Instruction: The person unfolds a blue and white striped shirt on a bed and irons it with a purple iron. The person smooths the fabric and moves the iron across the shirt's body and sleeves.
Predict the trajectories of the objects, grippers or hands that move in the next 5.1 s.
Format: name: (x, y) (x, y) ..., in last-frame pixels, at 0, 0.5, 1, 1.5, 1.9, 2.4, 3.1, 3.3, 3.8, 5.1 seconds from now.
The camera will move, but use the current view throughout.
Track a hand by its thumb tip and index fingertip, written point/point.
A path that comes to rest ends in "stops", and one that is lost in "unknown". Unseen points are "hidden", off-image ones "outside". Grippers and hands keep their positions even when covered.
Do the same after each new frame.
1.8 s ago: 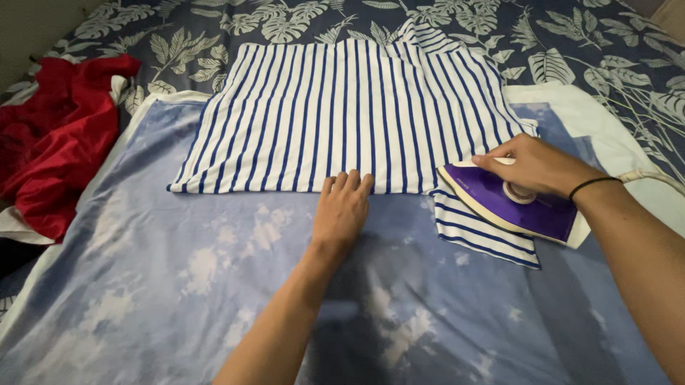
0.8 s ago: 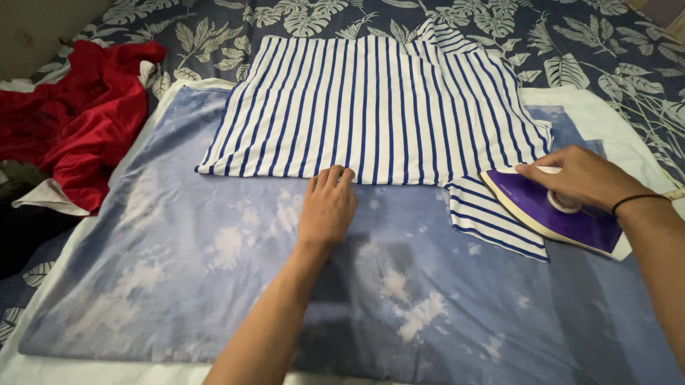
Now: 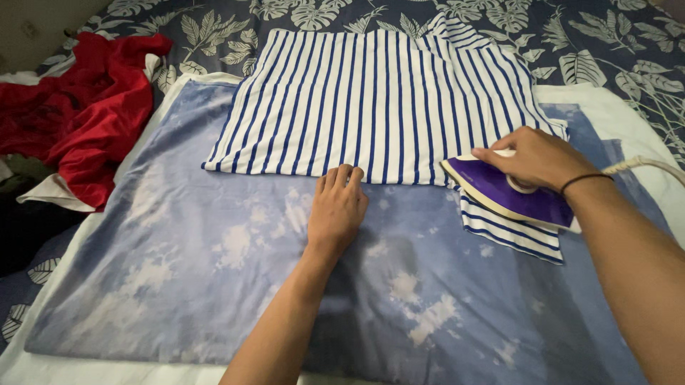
purple and white iron: (512, 189) (440, 176) (499, 184) (545, 226) (539, 235) (537, 222) (538, 239) (532, 231) (551, 210) (550, 199)
left hand: (359, 190)/(359, 174) (360, 191)/(358, 174) (358, 192)/(359, 177) (360, 195)/(361, 178) (421, 208)/(427, 176) (466, 223)/(457, 187) stops
right hand: (475, 157)/(492, 154) (401, 156)/(420, 149) (462, 155)/(481, 153) (508, 189)/(519, 191) (501, 201)/(517, 197) (505, 177)/(518, 186) (501, 200)/(518, 197) (503, 184)/(518, 188) (532, 163)/(545, 175) (530, 161)/(552, 160)

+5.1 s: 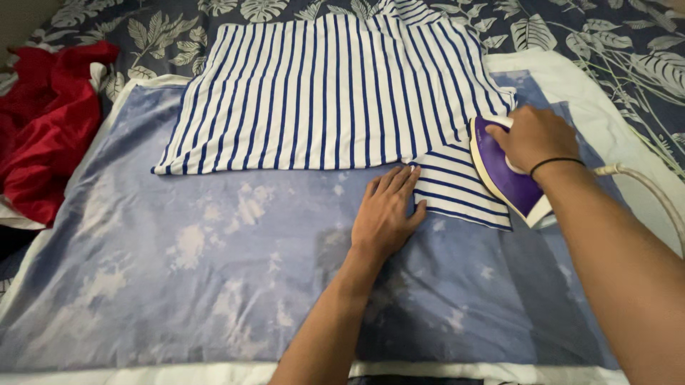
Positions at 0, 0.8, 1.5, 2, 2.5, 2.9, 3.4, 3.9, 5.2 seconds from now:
purple and white iron: (511, 168) (515, 172) (492, 171) (431, 144) (383, 156) (380, 150) (347, 147) (290, 149) (302, 152)
left hand: (424, 202)/(414, 167) (423, 203)/(415, 168) (346, 190)/(343, 159) (339, 184)/(335, 162) (288, 182)/(276, 153) (174, 181)/(166, 166) (161, 168)/(157, 156) (153, 163)/(144, 165) (149, 165)/(146, 151)
right hand: (487, 131)/(510, 128) (490, 135)/(514, 134) (453, 139)/(473, 139) (395, 127)/(423, 135) (339, 139)/(364, 137) (338, 132)/(365, 134) (306, 130)/(342, 140) (245, 134)/(286, 141) (257, 136)/(286, 136)

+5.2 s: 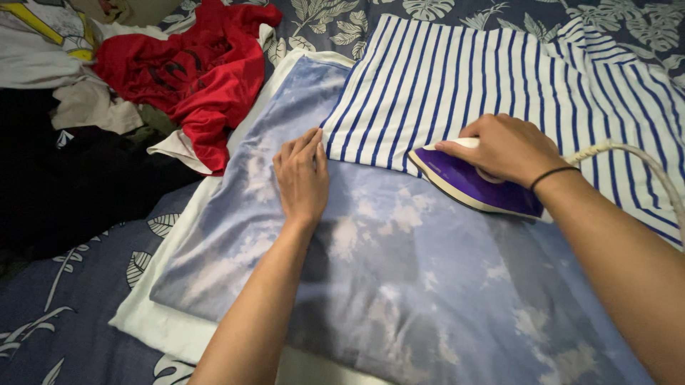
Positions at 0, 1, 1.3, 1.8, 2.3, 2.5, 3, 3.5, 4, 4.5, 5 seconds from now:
purple and white iron: (481, 179) (453, 182) (449, 182) (398, 161) (404, 169) (439, 173) (525, 220) (540, 228) (545, 223) (558, 244) (563, 215)
left hand: (321, 146)/(319, 131) (335, 145)/(327, 141) (326, 147)/(314, 140) (315, 145)/(311, 144) (341, 163)/(338, 121) (345, 160)/(346, 129) (368, 175)/(371, 147) (456, 206)/(461, 182) (460, 212)/(466, 185) (464, 220)/(475, 193) (462, 216)/(470, 196)
right hand: (441, 150)/(462, 155) (407, 153)/(432, 151) (407, 152)/(430, 158) (361, 135)/(387, 135) (364, 143)/(393, 133) (399, 145)/(423, 141) (490, 176)/(515, 188) (519, 183)/(520, 178) (522, 176)/(523, 179) (535, 199)/(537, 193) (535, 170)/(539, 166)

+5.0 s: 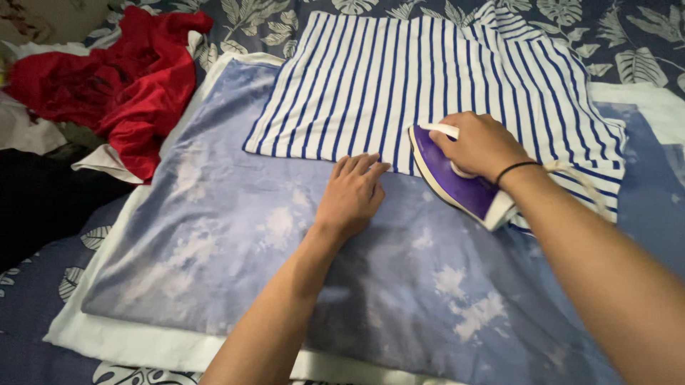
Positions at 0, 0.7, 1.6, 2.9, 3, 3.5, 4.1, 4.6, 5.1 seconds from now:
purple and white iron: (461, 173) (422, 153) (374, 140) (303, 143) (305, 143) (375, 147) (424, 167) (435, 162) (458, 182)
left hand: (377, 185)/(384, 167) (265, 124)/(261, 110) (275, 142)/(263, 114) (255, 165)/(246, 122) (255, 163)/(242, 121) (255, 163)/(250, 132) (261, 165)/(254, 127) (393, 178)/(384, 136) (396, 183)/(391, 152)
right hand: (432, 135)/(440, 133) (392, 123)/(394, 125) (340, 111)/(350, 122) (263, 122)/(284, 114) (268, 123)/(290, 116) (338, 122)/(357, 119) (391, 137)/(410, 136) (404, 128)/(427, 131) (425, 143)/(445, 145)

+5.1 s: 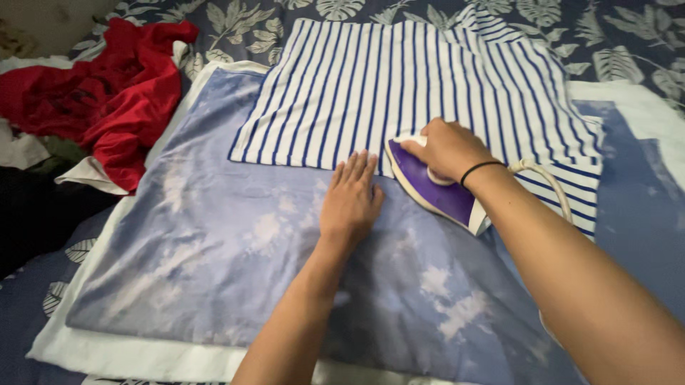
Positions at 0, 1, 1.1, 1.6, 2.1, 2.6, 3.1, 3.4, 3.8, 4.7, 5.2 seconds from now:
purple and white iron: (437, 182) (583, 189) (582, 194) (540, 174) (489, 165) (547, 206) (549, 228) (550, 215) (579, 198) (576, 208) (607, 198)
left hand: (377, 186)/(370, 155) (394, 187)/(395, 161) (409, 188)/(412, 161) (425, 192)/(430, 175) (430, 190)/(431, 175) (443, 195)/(433, 176) (490, 209)/(489, 165) (492, 211)/(487, 179) (491, 209)/(485, 179) (498, 199)/(498, 165) (498, 200)/(500, 167)
right hand: (403, 145)/(423, 146) (545, 149)/(563, 146) (547, 157)/(561, 154) (508, 143)/(522, 146) (455, 143)/(474, 139) (515, 168)/(530, 171) (523, 187)/(531, 179) (534, 169)/(546, 174) (569, 149)/(581, 158) (561, 164)/(574, 173) (593, 151)/(613, 158)

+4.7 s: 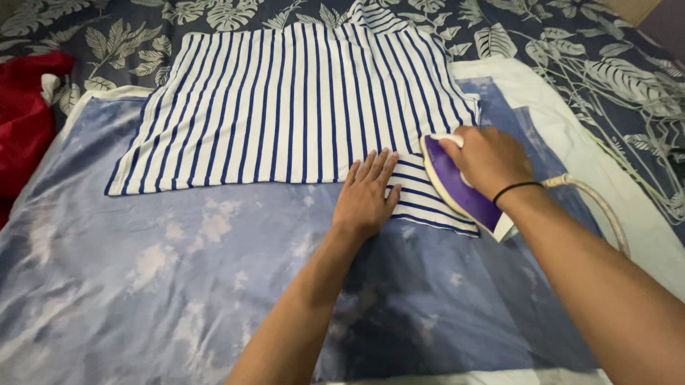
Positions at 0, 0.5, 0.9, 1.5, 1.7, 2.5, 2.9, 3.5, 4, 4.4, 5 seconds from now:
purple and white iron: (468, 182) (494, 166) (565, 160) (614, 129) (610, 127) (579, 140) stops
blue and white striped shirt: (302, 107) (302, 107) (302, 107) (302, 107) (302, 107) (302, 107) (305, 105) (304, 95) (286, 70) (312, 141) (305, 145)
left hand: (399, 186)/(393, 153) (398, 187)/(394, 155) (399, 189)/(396, 157) (400, 191)/(397, 158) (401, 196)/(398, 165) (151, 182)/(132, 174) (139, 183)/(119, 185) (103, 161)/(119, 160) (12, 116)/(23, 112) (103, 222)/(118, 221) (127, 240)/(100, 214)
right hand: (442, 143)/(458, 150) (471, 126)/(490, 130) (549, 119)/(575, 122) (643, 127)/(638, 138) (641, 132)/(645, 140) (465, 181)/(496, 181) (459, 174)/(467, 174) (491, 140)/(478, 136) (570, 89)/(544, 78) (519, 220)/(509, 215) (499, 212)/(516, 182)

